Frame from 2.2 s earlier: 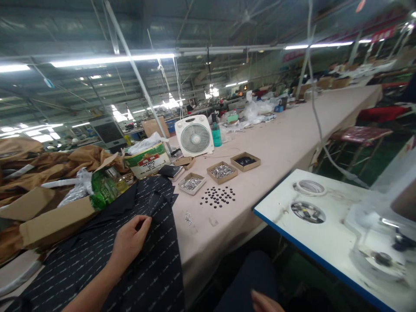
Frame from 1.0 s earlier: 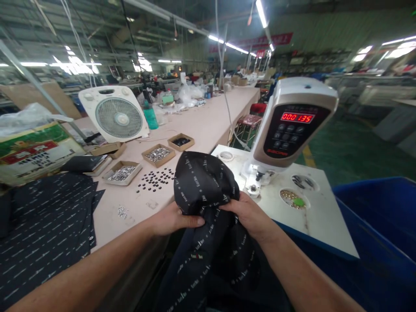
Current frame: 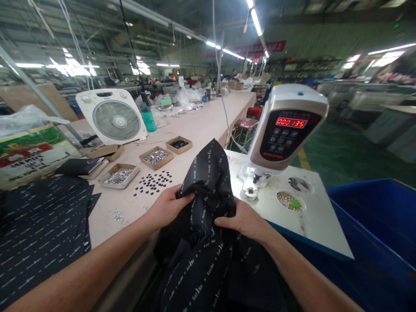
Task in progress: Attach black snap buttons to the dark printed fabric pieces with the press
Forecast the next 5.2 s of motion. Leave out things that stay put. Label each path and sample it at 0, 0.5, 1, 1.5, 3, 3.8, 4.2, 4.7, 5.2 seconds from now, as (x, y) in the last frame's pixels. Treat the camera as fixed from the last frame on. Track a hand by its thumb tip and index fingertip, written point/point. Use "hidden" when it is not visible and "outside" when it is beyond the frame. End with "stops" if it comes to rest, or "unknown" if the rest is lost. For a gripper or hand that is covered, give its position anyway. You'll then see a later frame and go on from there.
dark printed fabric piece: (208, 230) (190, 218) (209, 266) (207, 271) (193, 251) (190, 254) (186, 252) (181, 247) (179, 241)
left hand: (196, 197)/(196, 198) (168, 180)/(146, 148) (208, 237)/(209, 219) (205, 243)/(202, 239) (192, 211)/(193, 218) (191, 206)/(193, 213) (186, 221)/(188, 227) (179, 217)/(188, 215) (179, 220)/(185, 220)
right hand: (217, 220)/(215, 201) (227, 199)/(224, 200) (211, 219)/(211, 216) (215, 235)/(218, 236) (199, 226)/(202, 224) (191, 215)/(196, 221) (187, 218)/(192, 224) (189, 224)/(184, 215) (185, 222)/(181, 208)

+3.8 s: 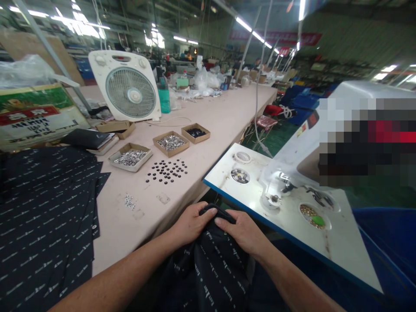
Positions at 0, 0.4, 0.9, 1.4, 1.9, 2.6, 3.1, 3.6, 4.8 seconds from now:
dark printed fabric piece: (214, 264) (209, 261) (203, 254) (201, 246) (207, 229) (209, 224) (214, 234) (224, 290) outside
black snap button: hidden hidden hidden hidden hidden (185, 171) (196, 179) (228, 255) (240, 279)
left hand: (218, 209)/(215, 217) (210, 226)/(209, 230) (202, 219)/(209, 216) (203, 224)/(206, 222) (204, 229)/(201, 229) (204, 232)/(202, 233) (201, 228)/(200, 230) (219, 268)/(225, 261) (231, 296)/(235, 282)
right hand: (216, 219)/(218, 226) (210, 221)/(214, 228) (211, 228)/(205, 215) (209, 226)/(202, 208) (194, 180)/(194, 180) (187, 170)/(187, 173) (195, 181)/(197, 179) (231, 262)/(228, 250) (247, 286)/(238, 263)

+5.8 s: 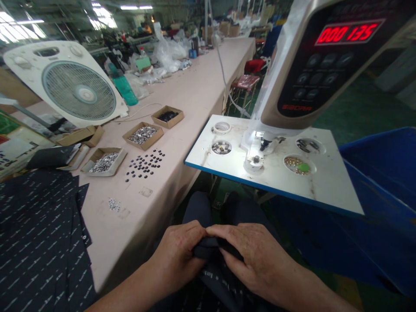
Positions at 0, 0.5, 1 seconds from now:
left hand: (202, 246)/(204, 249) (215, 251)/(209, 246) (215, 246)/(204, 245)
right hand: (224, 252)/(206, 233) (222, 241)/(208, 223) (223, 237)/(211, 221)

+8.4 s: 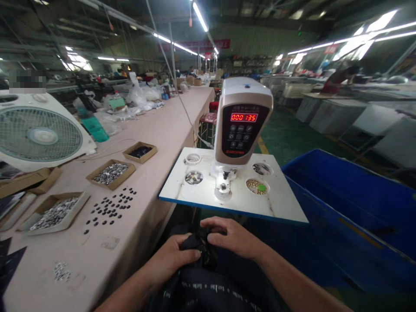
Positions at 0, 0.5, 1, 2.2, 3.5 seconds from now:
dark printed fabric piece: (205, 277) (223, 259) (228, 231) (230, 216) (223, 216)
left hand: (202, 254)/(203, 250) (219, 233)/(213, 233) (223, 200)/(221, 202) (224, 185)/(224, 186) (219, 185)/(215, 186)
right hand: (210, 232)/(203, 221) (223, 232)/(223, 230) (228, 198)/(228, 202) (228, 183)/(225, 184) (228, 181)/(227, 186)

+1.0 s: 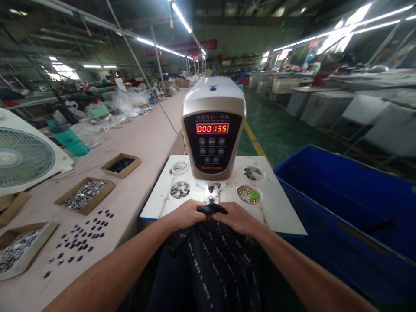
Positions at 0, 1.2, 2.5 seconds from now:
dark printed fabric piece: (214, 258) (218, 236) (211, 235)
left hand: (207, 219)/(206, 221) (210, 199)/(211, 199) (205, 198)/(202, 198)
right hand: (214, 215)/(215, 219) (214, 195)/(212, 196) (215, 192)/(215, 197)

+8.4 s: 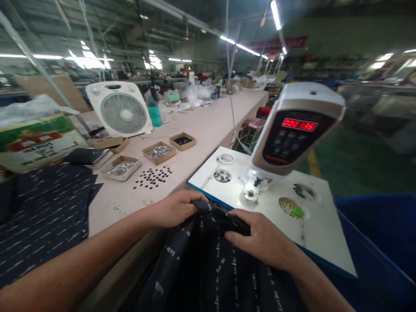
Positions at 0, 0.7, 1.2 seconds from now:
dark printed fabric piece: (211, 260) (232, 273) (205, 252)
left hand: (202, 209)/(210, 213) (216, 231)/(230, 197) (206, 220)/(203, 220)
right hand: (228, 231)/(224, 226) (221, 227)/(215, 219) (239, 210)/(230, 206)

